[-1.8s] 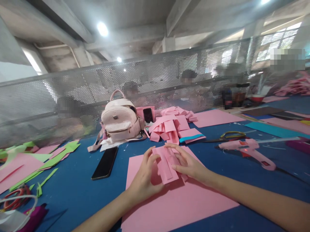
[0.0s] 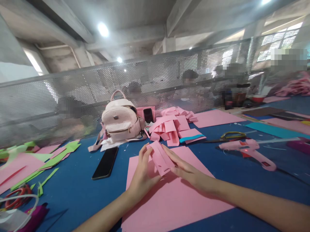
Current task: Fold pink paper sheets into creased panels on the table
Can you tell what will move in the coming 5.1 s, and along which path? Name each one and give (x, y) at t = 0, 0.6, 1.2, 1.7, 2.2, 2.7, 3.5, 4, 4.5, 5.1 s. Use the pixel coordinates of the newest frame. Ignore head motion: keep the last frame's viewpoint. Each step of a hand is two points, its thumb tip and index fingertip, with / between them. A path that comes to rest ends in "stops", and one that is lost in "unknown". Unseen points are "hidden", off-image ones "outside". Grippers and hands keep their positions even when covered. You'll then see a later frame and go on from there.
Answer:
small pink paper basket with handle: (160, 159) (160, 161) (159, 168) (159, 169) (160, 170) (160, 171) (160, 162) (161, 163) (162, 163) (153, 167)
left hand: (165, 172)/(154, 148) (163, 169)/(149, 145) (159, 160)/(161, 149) (159, 161)/(160, 149) (160, 162)/(160, 153) (161, 163)/(160, 157) (157, 163)/(159, 159) (157, 163)/(157, 156) (147, 154)/(155, 151) (140, 159)/(153, 154)
right hand: (171, 166)/(164, 147) (169, 166)/(164, 150) (168, 175)/(158, 156) (168, 170)/(158, 156) (169, 164)/(166, 150) (173, 154)/(177, 165) (156, 142)/(163, 140) (156, 137)/(154, 142) (149, 140)/(146, 145) (136, 145)/(130, 152)

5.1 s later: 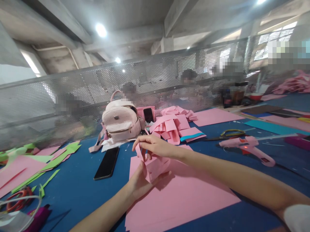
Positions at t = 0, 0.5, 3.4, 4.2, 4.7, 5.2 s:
small pink paper basket with handle: (156, 166) (153, 165) (147, 153) (161, 125) (167, 96) (170, 100)
left hand: (143, 157)/(155, 153) (142, 153)/(154, 150) (149, 153)/(148, 154) (151, 153)/(147, 151) (150, 152)/(149, 152) (150, 152)/(151, 152)
right hand: (138, 144)/(133, 151) (142, 153)/(142, 159) unknown

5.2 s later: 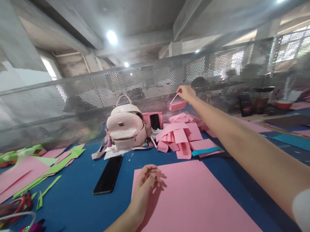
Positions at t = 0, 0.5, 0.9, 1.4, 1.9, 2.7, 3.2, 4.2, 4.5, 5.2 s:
large pink paper sheet: (183, 202) (183, 202) (183, 202) (183, 202) (183, 207) (175, 196) (174, 189) (174, 190) (174, 190) (175, 184)
left hand: (157, 171)/(157, 169) (157, 172)/(159, 171) (153, 173)/(154, 167) (149, 184)/(150, 170) (145, 178)/(151, 172) (146, 167)/(144, 158) (147, 170)/(148, 165) (150, 173)/(150, 168) (150, 173)/(149, 169) (150, 175)/(150, 171)

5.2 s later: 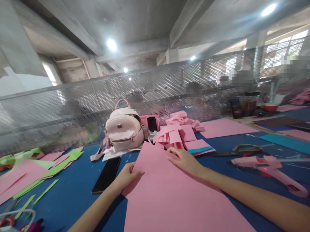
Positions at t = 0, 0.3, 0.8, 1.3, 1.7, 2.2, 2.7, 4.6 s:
large pink paper sheet: (170, 183) (171, 182) (178, 183) (176, 189) (177, 199) (173, 191) (166, 173) (179, 202)
left hand: (146, 172)/(146, 169) (146, 172)/(146, 168) (148, 176)/(149, 174) (150, 177)/(167, 167) (148, 189)/(167, 166) (148, 174)/(158, 168) (135, 153)/(137, 154) outside/(175, 220)
right hand: (168, 157)/(167, 156) (170, 155)/(171, 156) (168, 156)/(166, 156) (199, 194)/(166, 177) (203, 204)/(171, 180) (196, 189)/(177, 167) (186, 164)/(183, 156) (191, 162)/(178, 160)

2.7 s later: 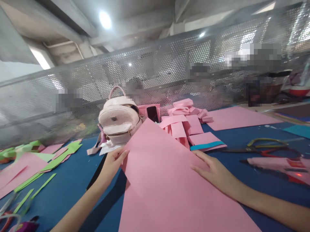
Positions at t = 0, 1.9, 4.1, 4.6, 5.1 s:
large pink paper sheet: (166, 173) (181, 208) (179, 206) (178, 204) (177, 203)
left hand: (130, 151)/(133, 151) outside/(175, 229) unknown
right hand: (190, 164)/(187, 152) (196, 161)/(181, 158) (195, 161)/(182, 161) (194, 161)/(181, 160) (195, 160)/(178, 156)

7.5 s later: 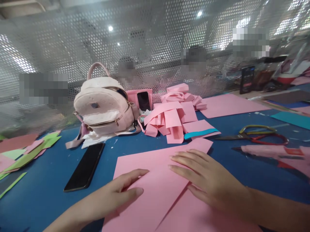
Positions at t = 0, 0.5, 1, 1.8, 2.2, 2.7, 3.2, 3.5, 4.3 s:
large pink paper sheet: (165, 197) (168, 195) (170, 192) (167, 196) (168, 203) (169, 200) (168, 198) (168, 199) (168, 203)
left hand: (143, 186)/(150, 172) (156, 213)/(165, 182) (141, 206)/(164, 180) (139, 186)/(156, 175) (143, 187)/(156, 178) (140, 194)/(159, 185) (139, 194)/(159, 186) (139, 196)/(158, 189) (141, 197)/(158, 189)
right hand: (187, 178)/(169, 167) (184, 187)/(164, 177) (184, 194)/(164, 175) (184, 189)/(167, 166) (185, 187)/(168, 168) (185, 182)/(168, 166) (186, 181)/(168, 167) (186, 181)/(168, 167) (185, 187)/(168, 167)

